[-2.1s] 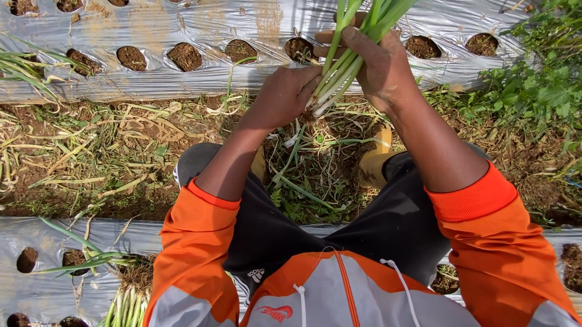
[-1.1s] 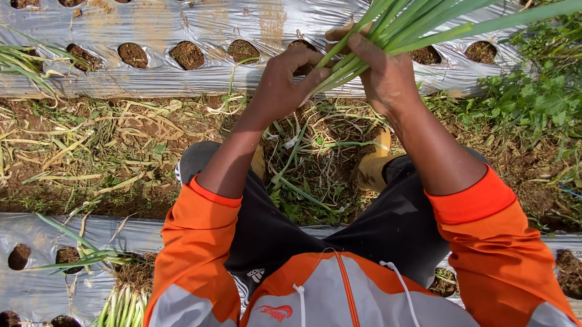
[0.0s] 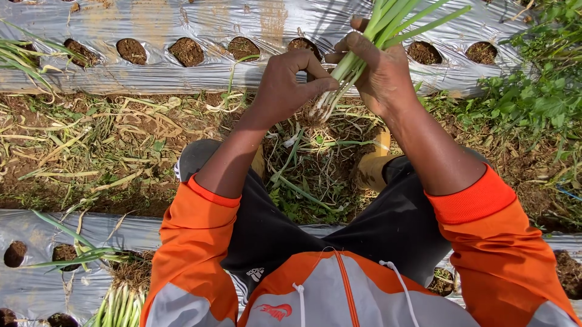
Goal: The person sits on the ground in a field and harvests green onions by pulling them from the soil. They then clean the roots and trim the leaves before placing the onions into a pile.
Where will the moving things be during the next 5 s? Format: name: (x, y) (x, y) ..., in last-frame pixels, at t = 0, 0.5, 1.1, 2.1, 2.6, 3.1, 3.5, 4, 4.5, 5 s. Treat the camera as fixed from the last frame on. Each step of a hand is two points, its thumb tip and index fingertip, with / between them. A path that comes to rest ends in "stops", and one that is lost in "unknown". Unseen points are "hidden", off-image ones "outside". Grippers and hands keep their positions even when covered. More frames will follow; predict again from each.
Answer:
bunch of green onions: (366, 47) (381, 45) (371, 48) (373, 49) (382, 43) (384, 41) (386, 42) (383, 41) (407, 30) (395, 35)
left hand: (337, 82)/(327, 81) (318, 61)/(333, 51) (334, 86)/(332, 78) (337, 87)/(338, 78) (338, 71)/(332, 67) (326, 66)/(334, 57) (333, 80)/(356, 65) (339, 74)/(342, 68) (319, 57)/(323, 56) (335, 82)/(347, 55)
right hand: (348, 38)/(353, 22) (381, 39)/(360, 9) (353, 50)/(351, 10) (360, 34)/(358, 23) (375, 27)/(376, 19) (382, 25)/(378, 20) (378, 25)/(370, 15) (378, 24)/(375, 11) (421, 3)/(405, 3) (403, 8)/(387, 7)

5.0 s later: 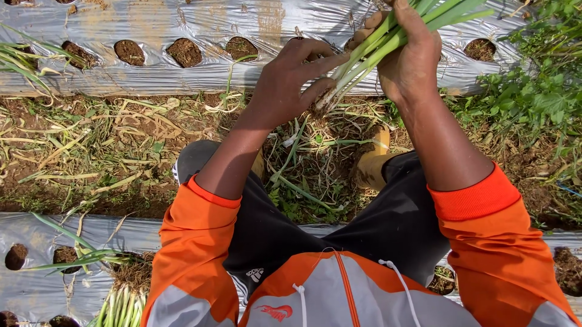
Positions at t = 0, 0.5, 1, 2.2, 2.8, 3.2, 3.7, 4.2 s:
bunch of green onions: (393, 33) (384, 39) (410, 29) (391, 30) (393, 41) (391, 38) (392, 34) (404, 33)
left hand: (333, 81)/(344, 53) (334, 78)/(336, 75) (331, 88)/(329, 87) (330, 70)/(343, 54) (345, 73)/(341, 64) (343, 74)/(339, 67) (339, 70)/(337, 68) (326, 72)/(344, 68)
right hand: (400, 5)/(384, 4) (381, 14)/(377, 9) outside/(408, 9) (405, 11)/(380, 10) (389, 30)/(376, 12) (390, 26)/(372, 7) (395, 19)/(376, 15) (425, 12)/(394, 9)

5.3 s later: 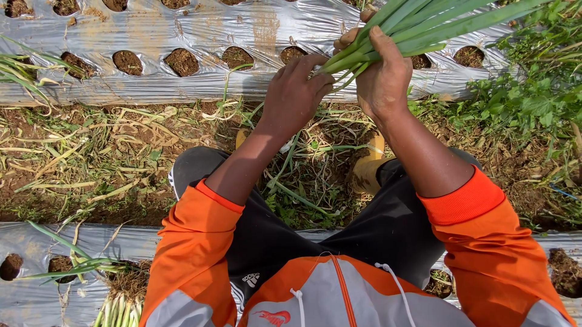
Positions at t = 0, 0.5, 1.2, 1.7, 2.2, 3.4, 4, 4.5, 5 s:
bunch of green onions: (377, 45) (380, 41) (388, 40) (389, 36) (385, 40) (411, 30) (385, 40) (292, 48) (276, 45)
left hand: (331, 83)/(329, 73) (333, 84)/(325, 78) (323, 76)/(328, 68) (314, 87)/(327, 74) (329, 90)/(327, 79) (312, 70)/(313, 66) (322, 76)/(329, 56) (315, 68)/(309, 54) (283, 52)/(302, 46)
right hand: (376, 33)/(364, 14) (381, 28)/(367, 12) (399, 21)/(378, 7) (389, 25)/(374, 12) (378, 30)/(366, 15) (429, 8)/outside (391, 18)/(381, 20) (329, 55)/(325, 41) (308, 83)/(311, 78)

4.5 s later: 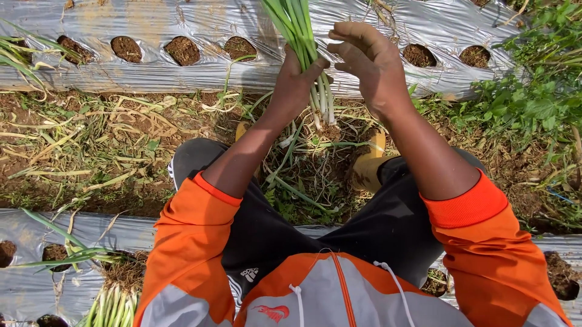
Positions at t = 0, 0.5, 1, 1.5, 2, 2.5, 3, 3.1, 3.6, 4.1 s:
bunch of green onions: (300, 38) (285, 34) (291, 35) (291, 36) (291, 36) (287, 35) (289, 38) (282, 35) (250, 28) (235, 30)
left hand: (323, 60)/(317, 45) (292, 42)/(312, 36) (310, 52)/(318, 35) (308, 52)/(310, 41) (306, 49)/(309, 37) (299, 43)/(302, 32) (298, 45)/(299, 37) (289, 40)/(293, 40) (261, 32)/(263, 32) (245, 19)/(249, 31)
right hand: (340, 46)/(336, 32) (316, 76)/(319, 70) (322, 71)/(323, 78) (321, 72)/(320, 78) (326, 69)/(317, 74) (327, 69)/(318, 72) (322, 75)/(319, 78) (334, 65)/(324, 72) (313, 93)/(302, 94) (303, 94)/(306, 95)

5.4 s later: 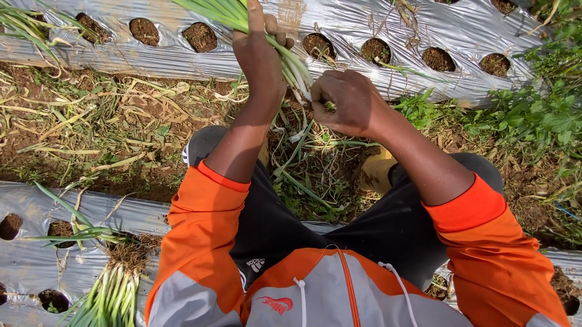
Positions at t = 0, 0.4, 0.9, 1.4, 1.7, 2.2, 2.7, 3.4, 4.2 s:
bunch of green onions: (250, 22) (227, 15) (237, 14) (247, 22) (251, 23) (273, 29) (224, 5) (283, 35) (301, 48)
left hand: (252, 6)/(263, 26) outside/(231, 9) (258, 1)/(252, 23) (256, 20)/(259, 20) (261, 29)/(269, 25) (288, 42)/(296, 42) outside (288, 57)/(292, 45) (292, 72)/(291, 60)
right hand: (317, 102)/(318, 104) (315, 144)/(309, 141) (343, 89)/(345, 89) (307, 119)/(308, 91) (305, 109)/(308, 106) (309, 118)/(304, 115) (317, 125)/(321, 123) (438, 8)/outside (420, 21)/(418, 17)

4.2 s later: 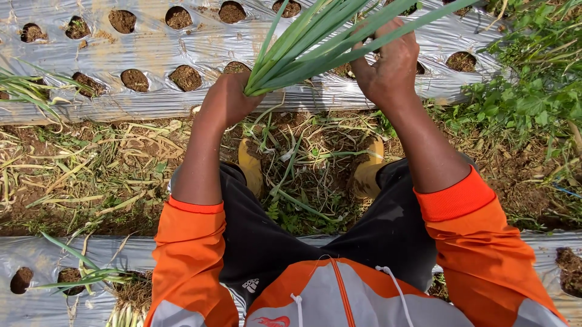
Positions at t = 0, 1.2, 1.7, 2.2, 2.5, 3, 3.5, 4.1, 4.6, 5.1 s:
bunch of green onions: (268, 76) (252, 75) (270, 81) (278, 83) (251, 80) (260, 80) (224, 74) (220, 75) (234, 78) (225, 71)
left hand: (263, 98)/(261, 88) (238, 91)/(237, 86) (251, 93)/(254, 88) (254, 93)/(262, 92) (224, 93)/(229, 96) (232, 96)/(244, 83) (202, 98)/(208, 78) (203, 94)/(206, 74) (219, 96)/(226, 79) (211, 95)/(216, 83)
right hand: (361, 40)/(357, 37) outside (353, 48)/(359, 37) (367, 41)/(369, 46) outside/(431, 22) (378, 31)/(379, 39) unknown

